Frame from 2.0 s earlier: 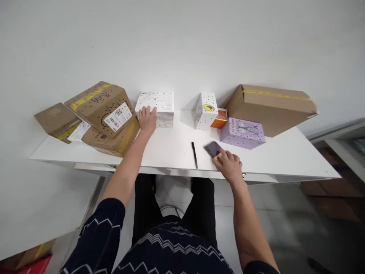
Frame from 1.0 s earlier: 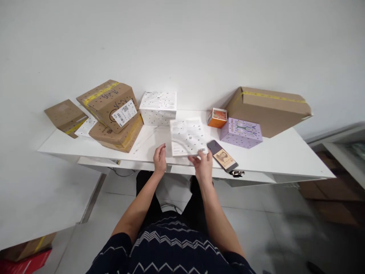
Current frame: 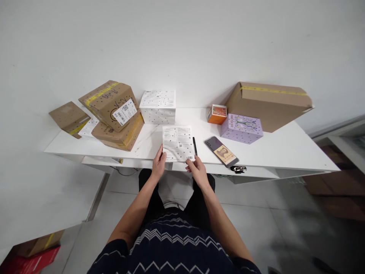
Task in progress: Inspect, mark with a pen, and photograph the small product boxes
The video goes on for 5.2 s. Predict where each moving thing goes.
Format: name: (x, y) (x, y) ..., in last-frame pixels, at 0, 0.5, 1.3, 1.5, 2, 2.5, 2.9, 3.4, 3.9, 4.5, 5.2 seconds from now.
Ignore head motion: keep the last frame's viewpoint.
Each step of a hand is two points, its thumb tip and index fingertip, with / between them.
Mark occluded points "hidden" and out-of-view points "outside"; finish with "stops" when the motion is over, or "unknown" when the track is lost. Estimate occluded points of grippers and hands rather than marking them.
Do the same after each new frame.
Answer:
black pen: (195, 148) (195, 148) (195, 148) (195, 148) (195, 148) (195, 148) (194, 147) (203, 140) (195, 141) (193, 140) (206, 139)
left hand: (165, 152)/(164, 144) (163, 155)/(162, 150) (163, 136)/(162, 131) (163, 141)/(161, 132) (164, 162)/(163, 155) (168, 166)/(169, 161) (182, 159)/(185, 155) stops
right hand: (187, 159)/(188, 155) (186, 157)/(187, 153) (197, 147)/(194, 143) (198, 148)/(194, 145) (193, 163)/(192, 157) (197, 157)/(198, 154) (195, 151)/(197, 154) (194, 138)/(195, 137) (185, 141)/(184, 142) (184, 139)/(183, 141) (199, 140)/(201, 144)

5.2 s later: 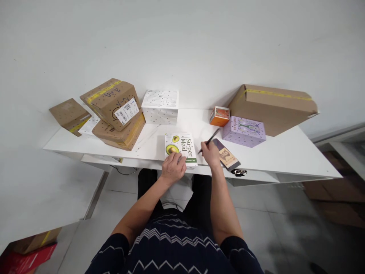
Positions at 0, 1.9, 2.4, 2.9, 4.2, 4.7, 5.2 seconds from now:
white Super Meal avocado box: (181, 150) (181, 150) (181, 150) hidden (162, 95) stops
small orange printed box: (220, 116) (220, 116) (220, 116) (220, 116) (220, 116) (220, 114) (197, 117)
black pen: (209, 142) hidden hidden hidden (192, 146) stops
smartphone with picture on its case: (225, 155) (180, 163) (180, 163) (196, 161) (209, 155) stops
right hand: (202, 142)/(203, 146) (189, 157)/(171, 156) (190, 156)/(172, 153) (205, 155)/(189, 153) (208, 148)/(212, 144) (210, 117)/(220, 113) (198, 121)/(207, 113)

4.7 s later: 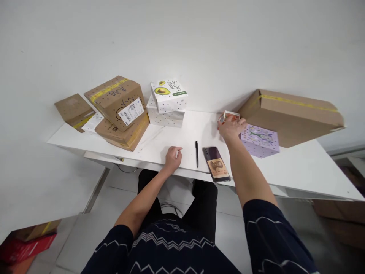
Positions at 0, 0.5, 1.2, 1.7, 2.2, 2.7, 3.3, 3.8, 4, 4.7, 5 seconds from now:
small orange printed box: (230, 119) (205, 123) (184, 160) (179, 163) (181, 162) stops
black pen: (197, 154) (197, 154) (197, 154) (197, 154) (197, 154) (197, 154) (197, 154) (197, 154) (197, 154) (196, 153) (212, 154)
left hand: (179, 152)/(182, 149) (179, 153)/(182, 151) (170, 153)/(171, 150) (171, 166)/(169, 162) (171, 161)/(168, 153) (173, 159)/(166, 148) (174, 165)/(167, 149) (170, 159)/(169, 151) (173, 162)/(169, 151) (176, 166)/(167, 151) (177, 166)/(169, 147)
right hand: (218, 121)/(229, 118) (205, 125)/(215, 117) (185, 165)/(195, 148) (184, 171)/(191, 153) (186, 172)/(191, 158) (187, 170)/(191, 159) (190, 167)/(193, 158) (189, 162)/(188, 154) (188, 163)/(189, 156) (195, 157)/(197, 159) (202, 155)/(204, 158)

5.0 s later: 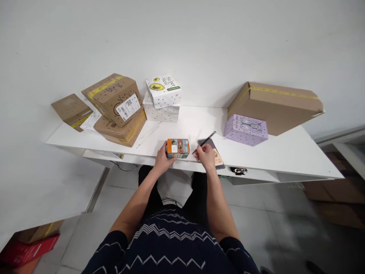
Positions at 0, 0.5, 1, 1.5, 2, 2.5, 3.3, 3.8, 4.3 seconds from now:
black pen: (205, 142) (202, 142) (194, 143) (201, 142) (189, 141) stops
smartphone with picture on its case: (212, 154) (212, 154) (212, 154) (212, 154) (212, 154) (210, 153) (179, 170) (178, 165) (180, 164)
right hand: (197, 146)/(199, 148) (190, 140)/(187, 142) (183, 143)/(182, 146) (189, 141)/(186, 143) (190, 146)/(192, 146) (203, 154)/(214, 148) (189, 162)/(170, 162) (189, 158)/(171, 156) (190, 157)/(173, 154)

